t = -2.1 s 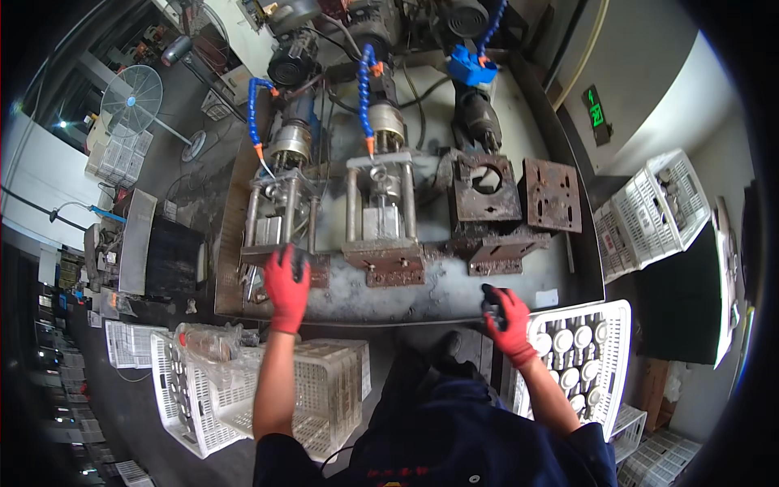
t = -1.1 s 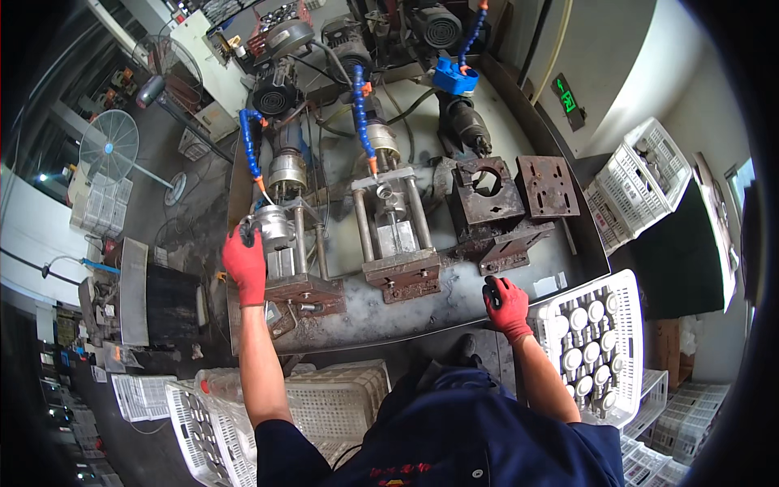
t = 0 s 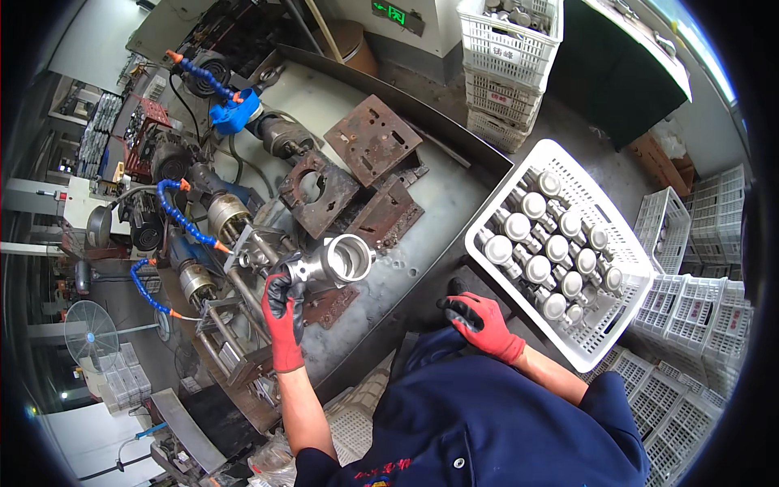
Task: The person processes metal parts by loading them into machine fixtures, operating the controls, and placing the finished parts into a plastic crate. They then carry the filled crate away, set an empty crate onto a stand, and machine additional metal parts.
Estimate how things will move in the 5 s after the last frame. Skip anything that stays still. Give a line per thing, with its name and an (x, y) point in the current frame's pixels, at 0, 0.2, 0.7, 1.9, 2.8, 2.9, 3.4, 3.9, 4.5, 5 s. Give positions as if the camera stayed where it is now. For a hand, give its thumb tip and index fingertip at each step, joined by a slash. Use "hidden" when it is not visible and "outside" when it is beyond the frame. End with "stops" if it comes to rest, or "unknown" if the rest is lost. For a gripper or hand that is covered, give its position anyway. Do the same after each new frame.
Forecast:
steel valve body: (337, 262) (344, 260) (360, 231) (609, 304) (596, 296) stops
left hand: (299, 282)/(294, 272) (301, 285)/(296, 274) (313, 256)/(318, 249) (539, 299)/(547, 286) (440, 328)/(447, 318) (439, 330)/(446, 319) (418, 338)/(426, 326) (331, 345)/(312, 327) (276, 292)/(254, 281) (280, 291)/(258, 281)
right hand: (452, 322)/(449, 301) (455, 320)/(451, 298) (444, 305)/(441, 273) (594, 319)/(617, 294) (588, 308)/(605, 290) (588, 309)/(605, 291) (595, 307)/(605, 296) (438, 263)/(436, 243) (405, 237)/(404, 219) (408, 235)/(409, 221)

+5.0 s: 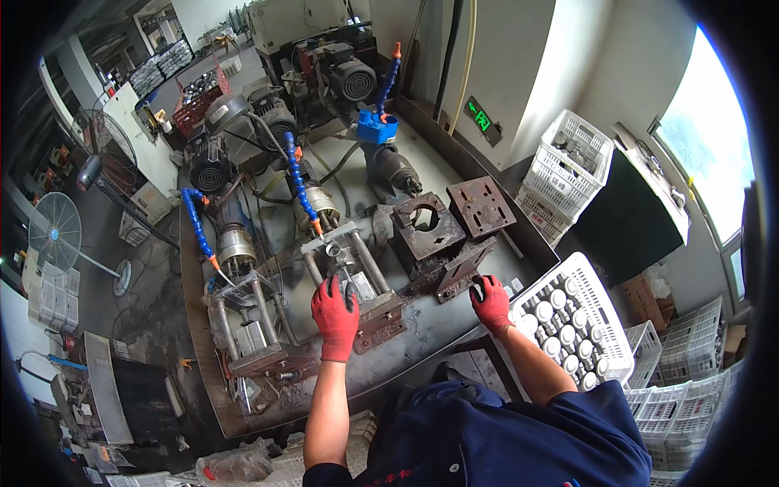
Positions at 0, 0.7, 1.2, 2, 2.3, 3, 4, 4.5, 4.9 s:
steel valve body: (337, 256) (337, 256) (337, 256) (327, 249) (323, 247) (335, 258) (339, 252) (346, 245) (341, 257)
small metal hammer: hidden hidden hidden hidden hidden (285, 372) (302, 280) (320, 250) (314, 271)
left hand: (351, 294)/(335, 275) (349, 297)/(334, 277) (343, 297)/(329, 278) (331, 256)/(317, 250) (327, 252)/(314, 250) (295, 367)/(279, 365) (302, 297)/(295, 288) (332, 275)/(320, 258) (327, 293)/(311, 276)
right hand: (473, 289)/(477, 279) (473, 291)/(475, 282) (469, 294)/(472, 285) (461, 300)/(465, 287) (460, 300)/(464, 289) (466, 298)/(467, 288) (337, 263)/(339, 250) (344, 257)/(343, 247) (342, 266)/(341, 256)

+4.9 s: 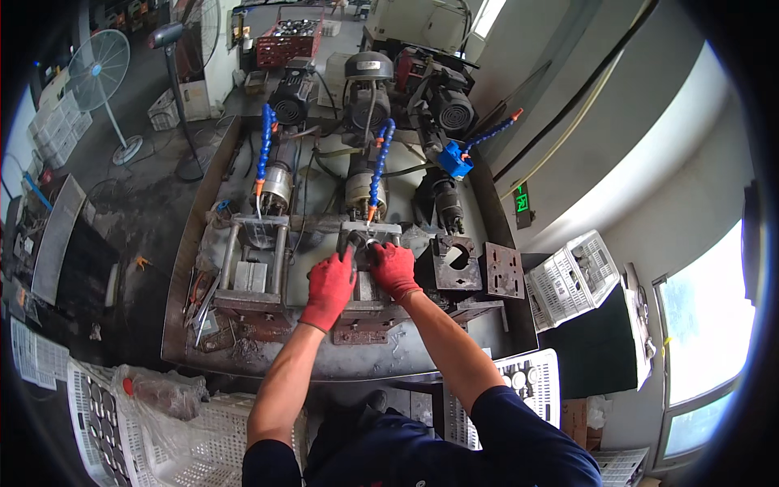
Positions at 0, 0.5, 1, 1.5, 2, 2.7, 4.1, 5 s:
steel valve body: (374, 250) (395, 238) (485, 272) (483, 274) (477, 275) (564, 415) (476, 469) (476, 469)
small metal hammer: (352, 247) (272, 332) (263, 327) (258, 326) hidden hidden hidden hidden
white plastic crate of metal parts: (511, 396) (511, 396) (511, 396) (511, 396) (511, 396) (511, 396) (504, 428) (506, 438)
left hand: (352, 273)/(346, 250) (269, 338)/(255, 324) (265, 332)/(250, 316) (262, 338)/(246, 317) (292, 377)/(278, 358) (412, 413)/(419, 396) (505, 359)/(517, 343) (509, 366)/(527, 353)
right hand: (371, 257)/(374, 248) (413, 233)/(415, 227) (515, 280)/(507, 286) (487, 281)/(489, 255) (485, 282)/(478, 256) (552, 421)/(573, 404) (511, 467)/(514, 479) (500, 484)/outside

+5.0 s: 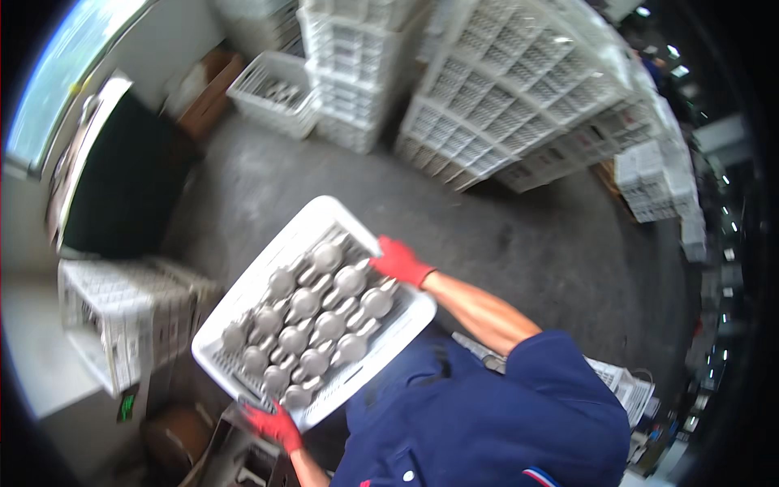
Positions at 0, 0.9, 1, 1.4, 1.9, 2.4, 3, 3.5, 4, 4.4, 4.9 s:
white plastic crate of metal parts: (313, 317) (324, 312) (344, 302) (461, 240) (539, 234) (558, 230) (559, 232) (543, 227) (542, 262) stops
left hand: (269, 403)/(241, 405) (248, 299)/(247, 297) (261, 296)/(259, 295) (345, 245)/(335, 251) (491, 208)/(489, 209) (526, 204)/(524, 205) (507, 207)/(505, 210) (503, 194)/(496, 193) (488, 257)/(492, 256) (396, 362)/(398, 365) (327, 390)/(331, 386)
right hand: (364, 263)/(374, 249) (357, 251)/(363, 246) (379, 245)/(382, 242) (504, 229)/(502, 231) (549, 265)/(550, 271) (570, 269)/(571, 276) (570, 262)/(573, 267) (487, 226)/(488, 237) (403, 316)/(394, 317) (335, 249)/(330, 247) (229, 263)/(226, 256)

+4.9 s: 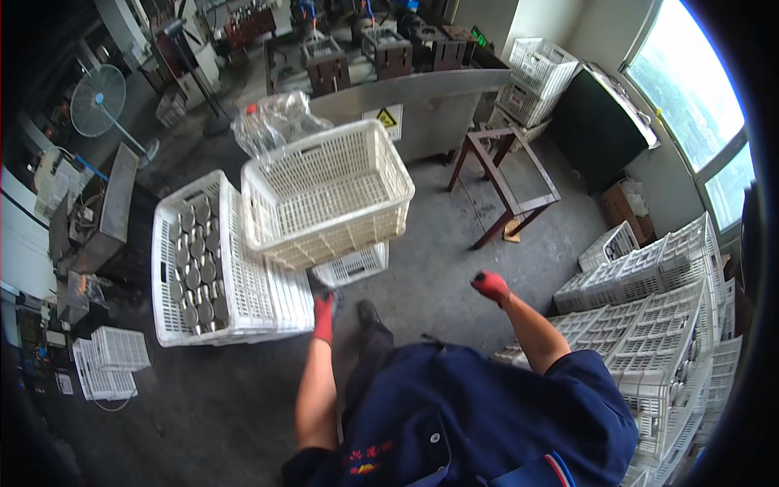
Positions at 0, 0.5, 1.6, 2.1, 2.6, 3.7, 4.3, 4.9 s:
empty white plastic crate: (326, 195) (340, 196) (486, 167) (560, 153) (556, 134) (521, 137) stops
white plastic crate of metal parts: (201, 262) (201, 262) (201, 262) (201, 262) (201, 262) (201, 262) (201, 262) (217, 256)
left hand: (348, 290)/(347, 293) (302, 236)/(315, 252) (457, 170)/(455, 177) (524, 157)/(518, 148) (406, 289)/(402, 301) (362, 341)/(358, 347) (216, 334)/(214, 340) (219, 329)/(226, 335)
right hand: (481, 287)/(487, 286) (409, 184)/(427, 174) (555, 192)/(555, 194) (576, 209)/(578, 209) (578, 193)/(576, 193) (477, 241)/(479, 246) (269, 207)/(262, 195) (222, 197)/(221, 193)

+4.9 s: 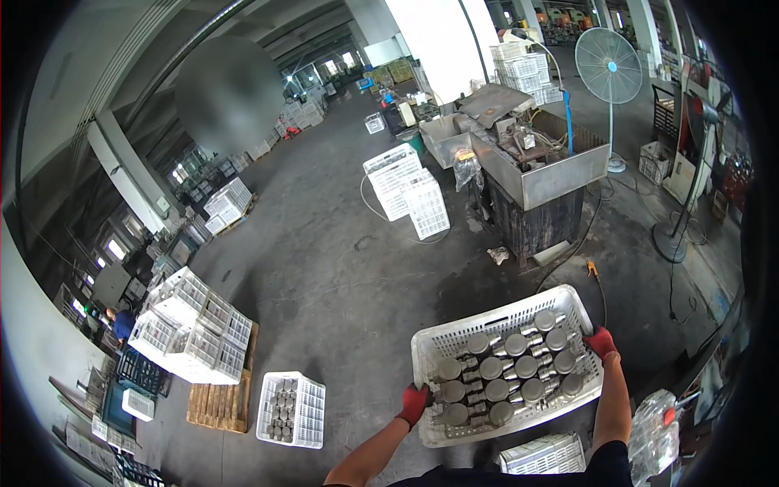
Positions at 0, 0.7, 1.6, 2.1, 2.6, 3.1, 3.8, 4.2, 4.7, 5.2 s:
white plastic crate of metal parts: (505, 368) (510, 380) (508, 420) (543, 447) (556, 448) (557, 447) (556, 441) (563, 458) stops
left hand: (424, 385)/(420, 388) (427, 379)/(425, 381) (462, 330)/(462, 327) (519, 365)/(516, 365) (537, 368)/(535, 365) (504, 397)/(507, 377) outside (511, 477)/(526, 463) (517, 480)/(521, 468) (520, 481)/(522, 471)
right hand: (578, 337)/(584, 328) (599, 362)/(601, 356) (534, 486)/outside outside outside outside outside unknown

